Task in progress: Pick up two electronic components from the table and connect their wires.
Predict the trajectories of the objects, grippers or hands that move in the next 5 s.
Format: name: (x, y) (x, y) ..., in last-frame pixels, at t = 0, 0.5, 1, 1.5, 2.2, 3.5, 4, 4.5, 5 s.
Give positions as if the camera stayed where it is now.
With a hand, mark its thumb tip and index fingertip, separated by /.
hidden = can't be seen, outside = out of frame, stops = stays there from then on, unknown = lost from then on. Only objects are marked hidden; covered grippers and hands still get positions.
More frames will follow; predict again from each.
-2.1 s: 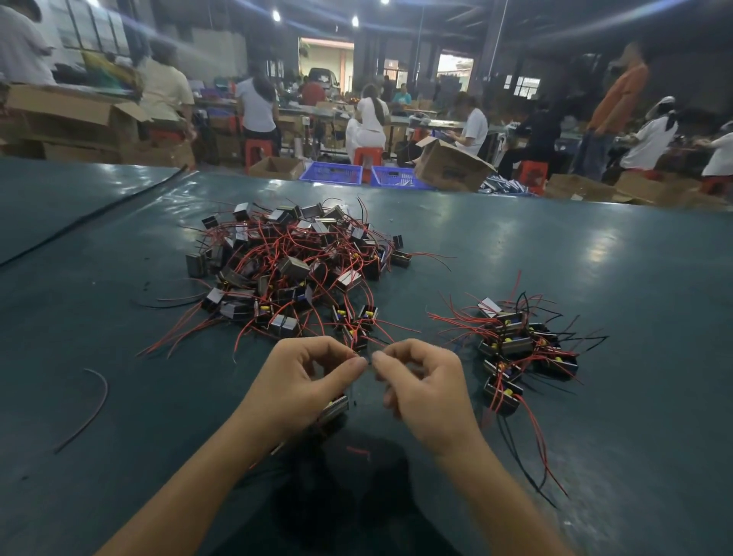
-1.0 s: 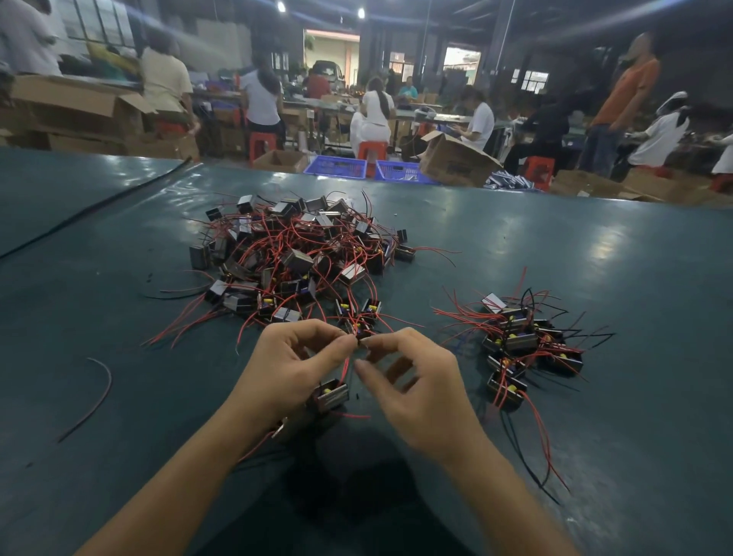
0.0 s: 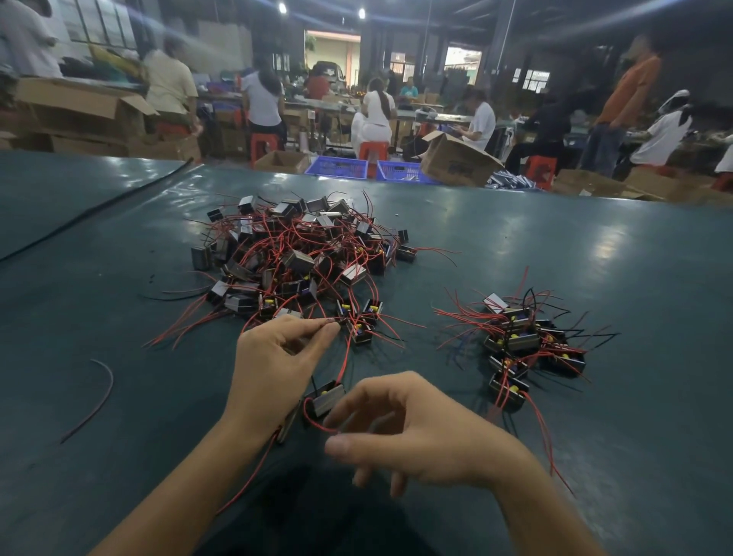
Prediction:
joined pair of black components with red wires: (314, 408) (319, 404) (316, 406) (321, 420) (321, 428) (328, 419) (329, 401) (335, 397) (317, 410)
left hand: (335, 327)/(339, 320) (341, 335)/(337, 311) (349, 340)/(347, 340) (365, 355)/(374, 360) (377, 364)/(381, 372) (373, 369)/(372, 376) (362, 356)/(361, 367) (368, 366)/(366, 369) (358, 361)/(360, 374)
right hand: (324, 446)/(326, 423) (334, 369)/(334, 370) (365, 353)/(365, 347) (375, 351)/(375, 346) (379, 350)/(381, 351) (377, 354)/(379, 378) (367, 357)/(364, 359) (364, 379)/(369, 383) (367, 360)/(370, 358)

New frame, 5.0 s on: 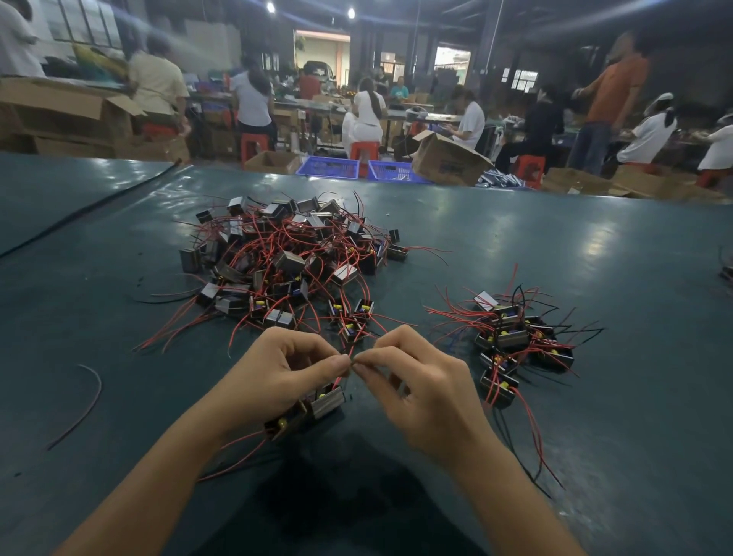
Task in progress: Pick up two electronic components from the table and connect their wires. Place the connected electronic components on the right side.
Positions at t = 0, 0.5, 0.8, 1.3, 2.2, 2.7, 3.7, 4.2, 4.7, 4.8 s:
joined pair of black components with red wires: (309, 410) (319, 402) (318, 403) (317, 402) (403, 377) (540, 344) (531, 350) stops
black component with red and black wires: (353, 332) (353, 332) (353, 332) (353, 332) (353, 332) (353, 332) (347, 334) (353, 389) (388, 414) (386, 419)
black component with red and black wires: hidden hidden hidden hidden hidden hidden hidden (315, 375) (298, 356) (306, 364)
grey-sided black component with red wires: (363, 307) (363, 307) (363, 307) (363, 307) (363, 307) (363, 307) (359, 311) (360, 335) (369, 366) (369, 366)
left hand: (348, 361)/(351, 374) (352, 364)/(346, 363) (353, 359)/(348, 360) (349, 359)/(347, 360) (329, 347)/(339, 337) (329, 357)/(340, 348) (315, 347)/(328, 336) (341, 369)/(342, 355) (335, 359)/(330, 346) (330, 349)/(328, 329)
right hand: (358, 360)/(361, 358) (350, 370)/(360, 382) (351, 361)/(357, 369) (353, 361)/(353, 372) (428, 287)/(424, 292) (584, 263)/(579, 268) (345, 331)/(346, 322) (347, 355)/(354, 356) (388, 363)/(396, 331) (393, 355)/(392, 332)

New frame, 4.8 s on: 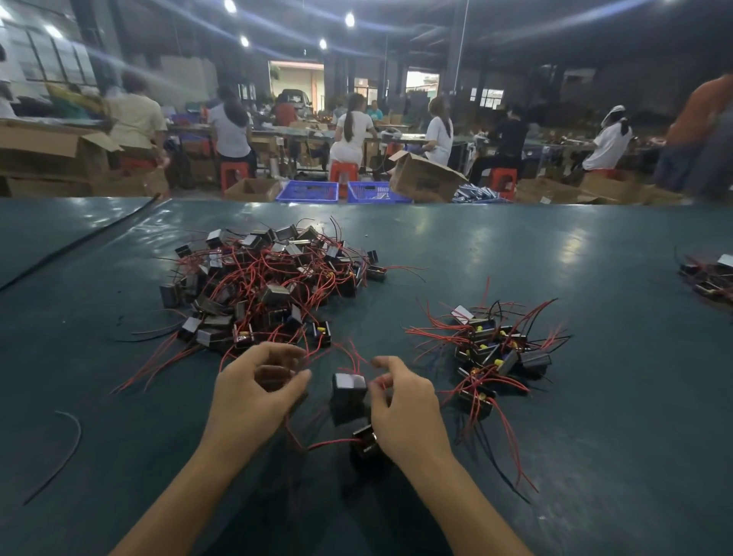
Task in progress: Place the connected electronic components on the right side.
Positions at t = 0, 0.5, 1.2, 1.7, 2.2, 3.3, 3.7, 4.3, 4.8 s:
black component with red and black wires: (366, 441) (366, 431) (397, 439) (396, 442) (399, 439) (378, 419) (373, 423) (378, 439) (372, 440)
black component with red and black wires: (286, 393) (328, 434) (311, 431) (324, 447) (321, 450) (304, 412) (313, 419) (313, 414) (322, 421)
left hand: (309, 376)/(305, 357) (299, 369)/(298, 343) (341, 394)/(341, 396) (326, 383)/(329, 378) (353, 462)/(355, 458) (316, 370)/(321, 372) (330, 393)/(333, 381) (322, 385)/(300, 387) (328, 378)/(296, 389)
right hand: (372, 377)/(370, 354) (376, 358)/(368, 352) (399, 350)/(387, 343) (380, 349)/(371, 359) (391, 355)/(391, 341) (368, 366)/(367, 376) (364, 370)/(359, 370) (357, 373)/(349, 367) (342, 373)/(344, 371)

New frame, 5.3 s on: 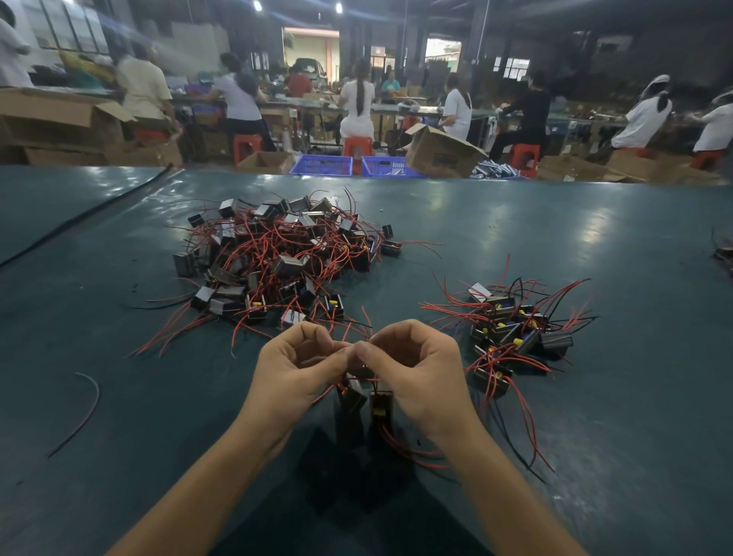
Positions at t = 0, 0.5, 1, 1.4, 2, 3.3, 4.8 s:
black component with red and black wires: (381, 406) (380, 402) (365, 418) (358, 412) (354, 420) (333, 420) (322, 431)
black component with red and black wires: (350, 395) (341, 404) (335, 403) (326, 393) (326, 402) (312, 405) hidden
left hand: (350, 357)/(331, 352) (358, 365)/(345, 345) (361, 365)/(364, 359) (352, 353)/(353, 349) (364, 366)/(362, 363) (354, 363)/(359, 369) (359, 374)/(354, 375)
right hand: (356, 347)/(367, 348) (359, 349)/(360, 351) (358, 343)/(358, 345) (383, 350)/(385, 314) (365, 347)/(366, 359) (353, 360)/(359, 356) (359, 364)/(369, 390)

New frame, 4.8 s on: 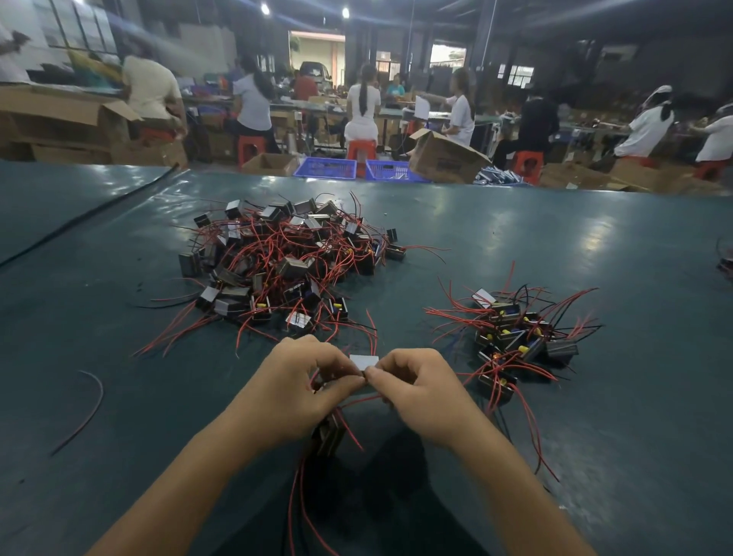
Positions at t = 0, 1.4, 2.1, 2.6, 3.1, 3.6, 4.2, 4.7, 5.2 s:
black component with red and black wires: (326, 436) (324, 437) (326, 429) (320, 431) (329, 427) (325, 431) (324, 424) (324, 418) (338, 416)
black component with red and black wires: hidden hidden (330, 396) (330, 399) (330, 402) (316, 408) (325, 396) (328, 392) (329, 389)
left hand: (365, 379)/(360, 379) (359, 376)/(363, 375) (353, 361)/(355, 363) (356, 372)/(357, 371) (357, 365)/(358, 366) (356, 373)/(357, 373) (345, 361)/(351, 356) (337, 351)/(338, 350) (337, 347)/(343, 348)
right hand: (365, 368)/(374, 394) (361, 363)/(366, 380) (359, 363)/(360, 350) (363, 363)/(365, 377) (357, 368)/(362, 374) (355, 369)/(363, 375) (361, 345)/(366, 358) (343, 435)/(364, 406) (371, 378)/(372, 362)

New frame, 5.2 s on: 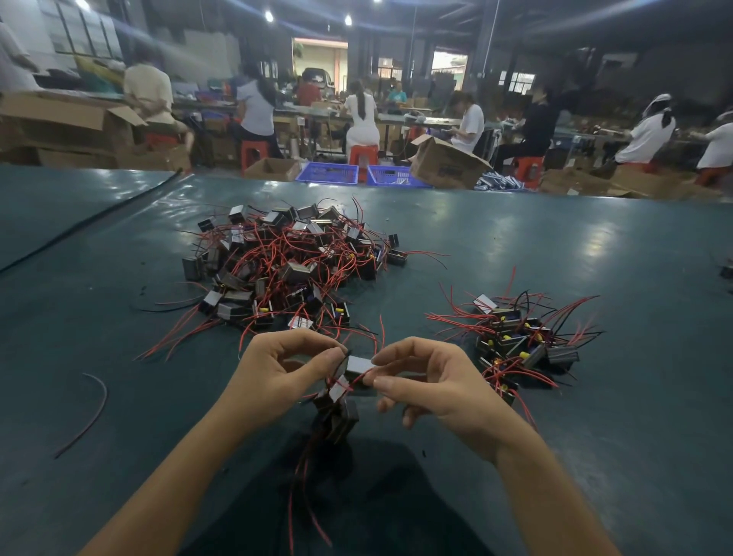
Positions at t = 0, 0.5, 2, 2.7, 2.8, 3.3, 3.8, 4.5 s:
black component with red and black wires: (331, 394) (326, 408) (330, 404) (325, 403) (325, 403) (323, 406) (328, 415) (330, 416)
left hand: (339, 353)/(345, 353) (350, 355)/(358, 352) (350, 361)/(363, 351) (356, 358)/(360, 344) (361, 366)/(359, 348) (359, 366)/(360, 360) (361, 375)/(368, 369) (363, 372)/(367, 366)
right hand: (372, 383)/(374, 367) (388, 353)/(380, 344) (372, 364)/(357, 358) (373, 360)/(364, 358) (371, 360)/(364, 355) (365, 361)/(368, 362) (363, 362)/(377, 377) (369, 358)/(377, 367)

